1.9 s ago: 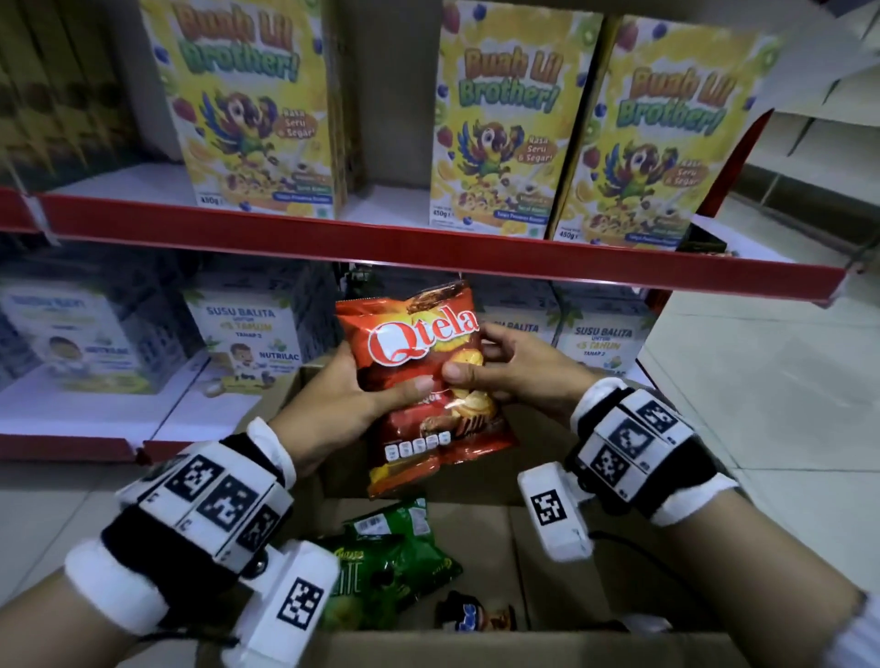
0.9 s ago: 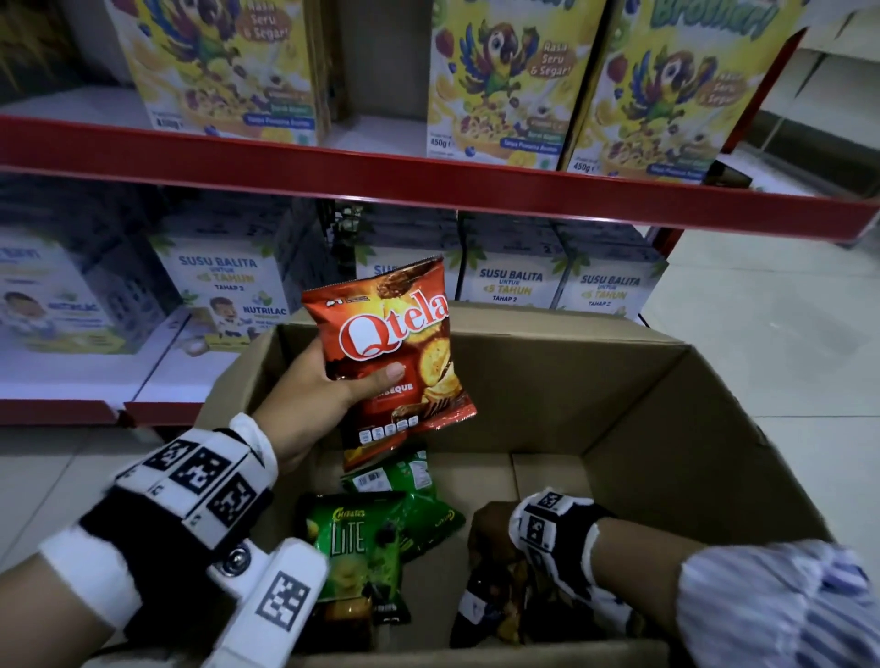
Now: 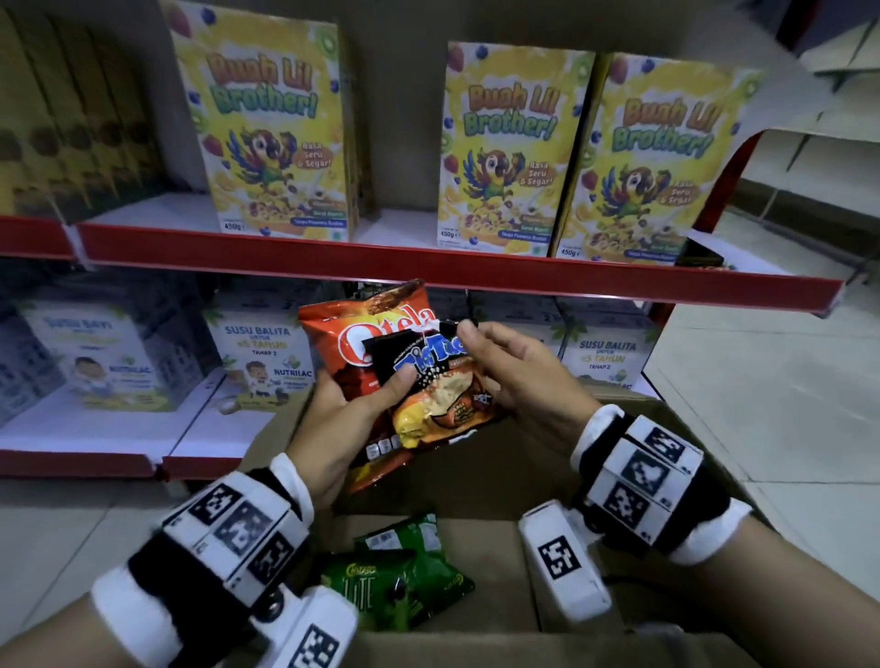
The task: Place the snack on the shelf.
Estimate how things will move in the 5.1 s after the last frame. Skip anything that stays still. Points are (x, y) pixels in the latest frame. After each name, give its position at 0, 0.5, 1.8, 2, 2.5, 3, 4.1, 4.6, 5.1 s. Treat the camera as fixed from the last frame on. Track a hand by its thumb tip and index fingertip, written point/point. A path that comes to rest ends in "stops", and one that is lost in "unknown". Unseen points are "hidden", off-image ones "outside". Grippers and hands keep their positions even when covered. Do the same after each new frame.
red Qtela chip bag: (363, 369) (331, 373) (297, 363) (281, 325) (317, 323) (373, 369) (335, 202) hidden hidden
black Tic Tac snack packet: (432, 386) (392, 385) (358, 382) (356, 334) (397, 319) (420, 368) (439, 146) hidden hidden
green Chitato Lite bag: (366, 590) (366, 590) (450, 470) (504, 387) (589, 283) (507, 369) (537, 239) hidden hidden
left hand: (415, 372)/(394, 339) (383, 386)/(351, 352) (343, 377)/(308, 335) (337, 326)/(294, 302) (376, 305)/(318, 287) (424, 381)/(402, 338) (426, 202)/(379, 223) unknown
right hand: (451, 344)/(444, 343) (434, 421)/(435, 412) (472, 416)/(463, 404) (515, 331)/(511, 340) (593, 224)/(561, 255) (511, 359)/(510, 345) (557, 203)/(561, 275) unknown

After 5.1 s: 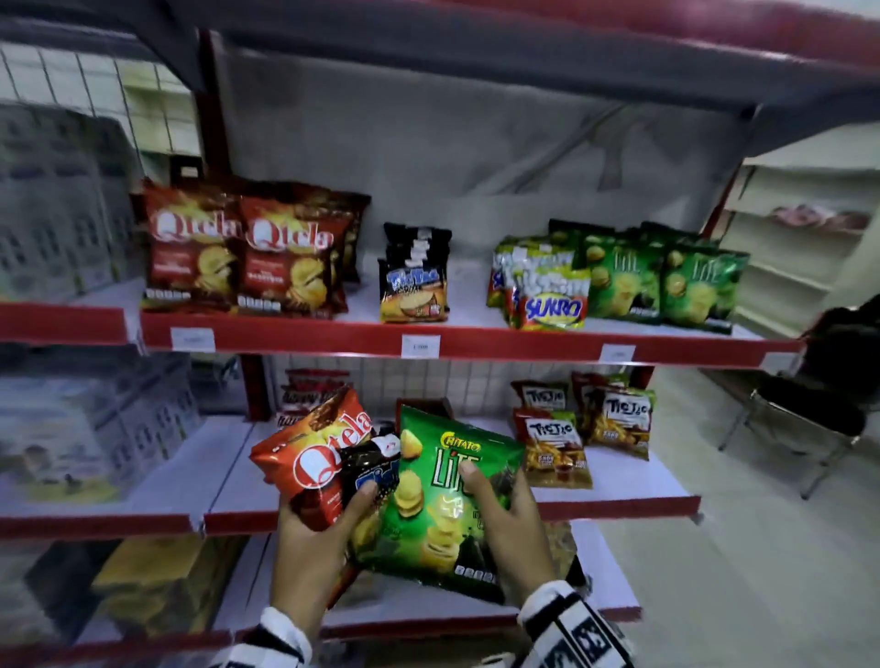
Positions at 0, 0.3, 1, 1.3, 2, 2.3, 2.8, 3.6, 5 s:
red Qtela chip bag: (316, 466) (379, 370) (536, 266) (548, 271) (458, 237) (268, 261) (83, 221) (202, 265) (204, 268)
black Tic Tac snack packet: (371, 482) (426, 411) (577, 301) (585, 307) (515, 280) (429, 280) (404, 301) (419, 310) (419, 310)
green Chitato Lite bag: (443, 501) (524, 408) (721, 280) (694, 302) stops
left hand: (371, 492)/(335, 461) (427, 392)/(386, 362) (593, 288)/(554, 267) (603, 292)/(571, 269) (525, 256)/(484, 238) (291, 252)/(250, 233) (105, 227)/(46, 195) (192, 278)/(169, 241) (204, 280)/(138, 222)
right hand: (461, 475)/(470, 454) (540, 378)/(561, 344) (730, 258)/(748, 255) (706, 281)/(734, 287) (535, 279)/(535, 216) (432, 277)/(442, 236) (391, 282)/(414, 242) (298, 304)/(300, 267) (287, 303)/(301, 265)

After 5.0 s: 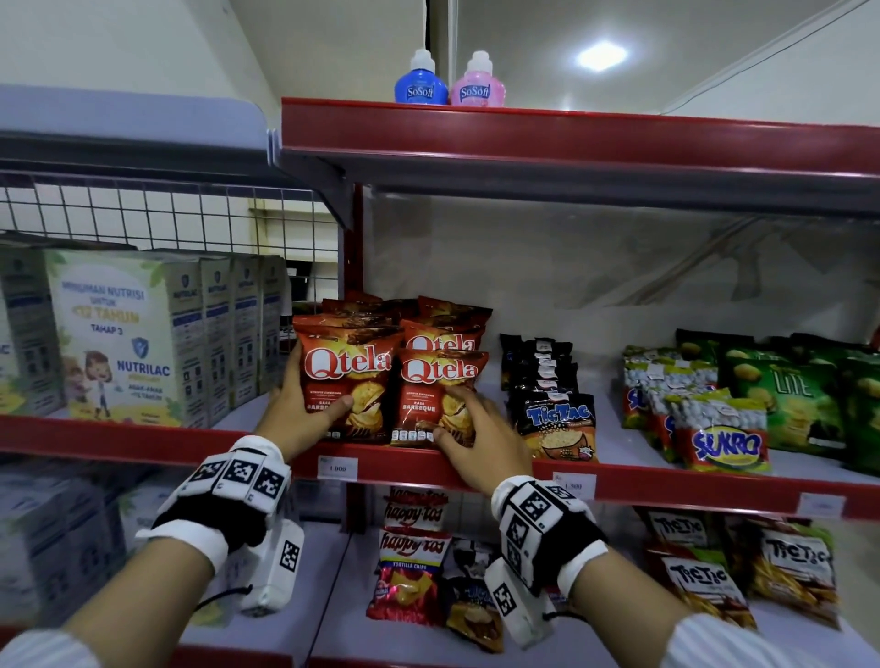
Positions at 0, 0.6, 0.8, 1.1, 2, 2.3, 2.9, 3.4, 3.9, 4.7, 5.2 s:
left hand: (353, 398)/(299, 342) (396, 454)/(375, 435) (443, 496)/(439, 498) (544, 654)/(546, 640) outside outside outside outside outside outside outside
right hand: (435, 427)/(447, 384) (512, 445)/(508, 429) (534, 481)/(528, 466) (627, 645)/(612, 615) outside outside outside outside outside outside outside

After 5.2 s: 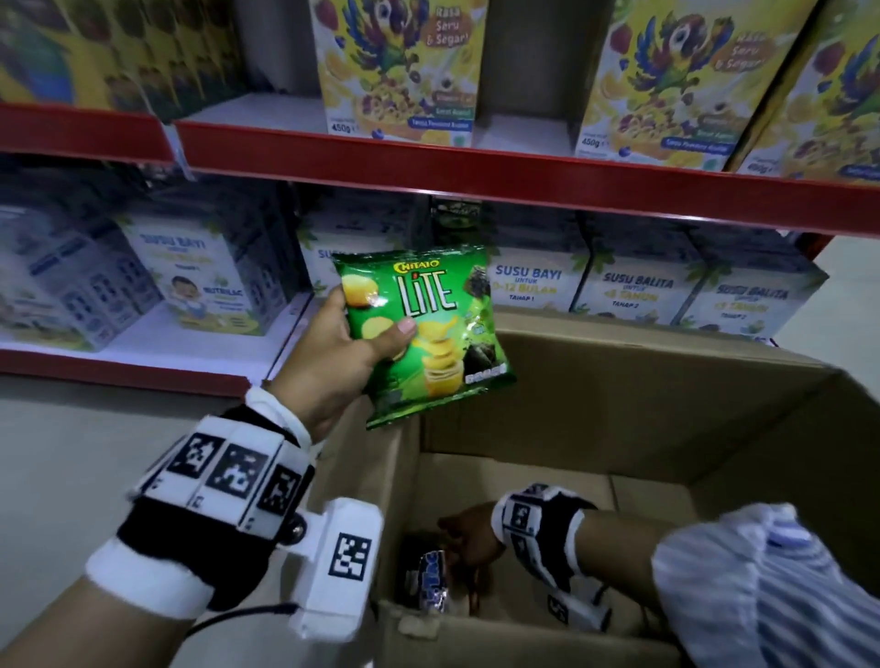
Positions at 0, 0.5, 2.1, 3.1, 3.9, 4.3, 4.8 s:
green Chitato Lite bag: (422, 331) (407, 291) (470, 294) (468, 279) (555, 312) (517, 264) (532, 282)
black Tic Tac snack packet: (443, 578) (508, 417) (537, 341) (540, 328) (609, 343) (576, 305) (583, 329)
red Qtela chip bag: (763, 626) (763, 626) (657, 505) (668, 391) (697, 420) (657, 351) (675, 331)
left hand: (409, 325)/(385, 305) (398, 275)/(353, 255) (530, 317)/(440, 273) (539, 315)/(484, 284) (692, 432)/(556, 300) (621, 324)/(499, 248) (646, 379)/(537, 270)
right hand: (455, 562)/(450, 522) (509, 399)/(503, 394) (701, 480)/(635, 453) (778, 379)/(720, 362) (810, 325)/(770, 255) (727, 384)/(691, 309) (742, 352)/(694, 306)

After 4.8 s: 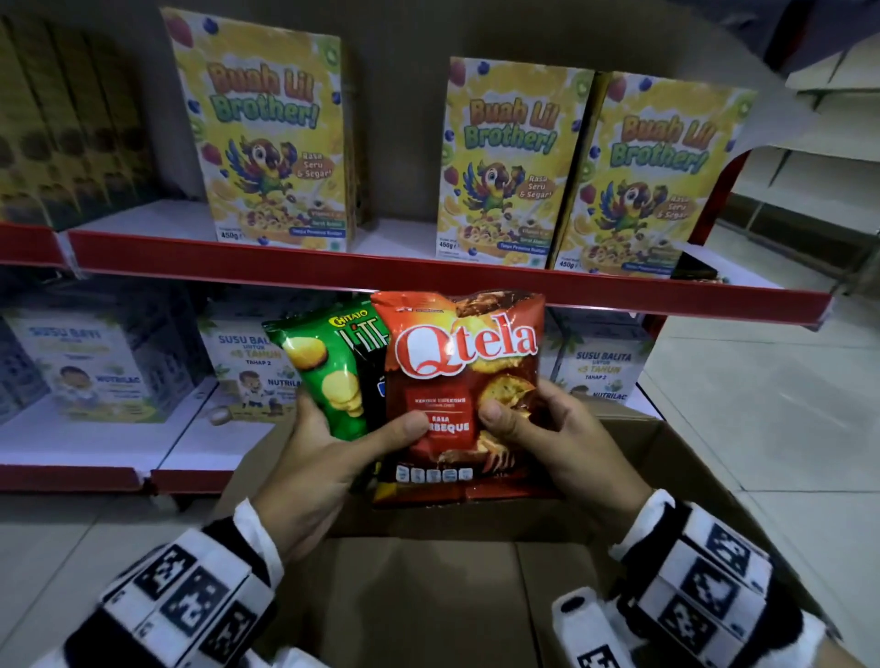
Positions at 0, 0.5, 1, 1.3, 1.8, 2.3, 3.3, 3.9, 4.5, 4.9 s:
green Chitato Lite bag: (330, 365) (319, 299) outside hidden hidden hidden hidden hidden hidden hidden
black Tic Tac snack packet: (375, 399) (372, 352) (268, 202) outside hidden hidden hidden hidden hidden outside
red Qtela chip bag: (461, 397) (455, 348) (387, 56) hidden hidden hidden hidden hidden hidden hidden
left hand: (420, 437)/(368, 352) (385, 351)/(334, 315) (270, 130)/(227, 143) unknown
right hand: (492, 410)/(482, 376) (478, 359)/(476, 328) (419, 92)/(425, 105) unknown

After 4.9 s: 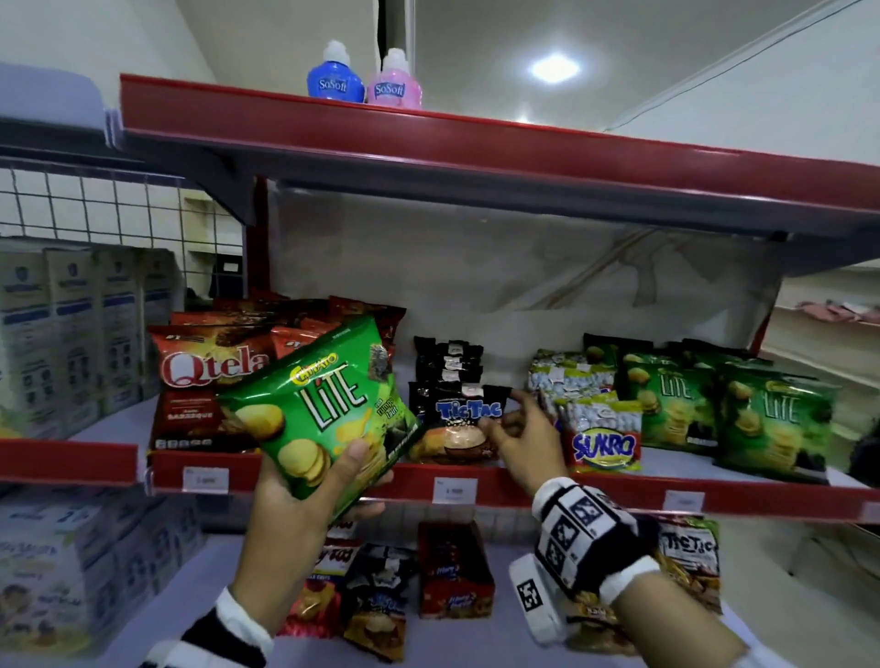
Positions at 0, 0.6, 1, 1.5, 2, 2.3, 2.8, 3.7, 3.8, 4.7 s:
green Chitato Lite bag: (777, 421) (777, 421) (777, 421) (777, 421) (777, 421) (777, 421) (760, 433) stops
green Chitato Lite bag: (327, 416) (499, 433) (618, 441) (775, 414) (729, 422) (728, 423) (750, 435) stops
left hand: (356, 460)/(338, 431) (514, 459)/(474, 425) (609, 469)/(588, 432) (701, 506)/(688, 469) (731, 461)/(713, 429) (719, 456)/(696, 423) (747, 355)/(717, 350) (724, 348)/(710, 344) (722, 346)/(699, 344) (720, 349)/(701, 342)
right hand: (478, 421)/(502, 391) (557, 394)/(555, 362) (631, 434)/(635, 369) (779, 411)/(812, 402) (711, 421)/(730, 412) (767, 412)/(770, 375) (801, 432)/(829, 373) (819, 435)/(811, 369) (812, 430)/(806, 368) (814, 433)/(803, 373)

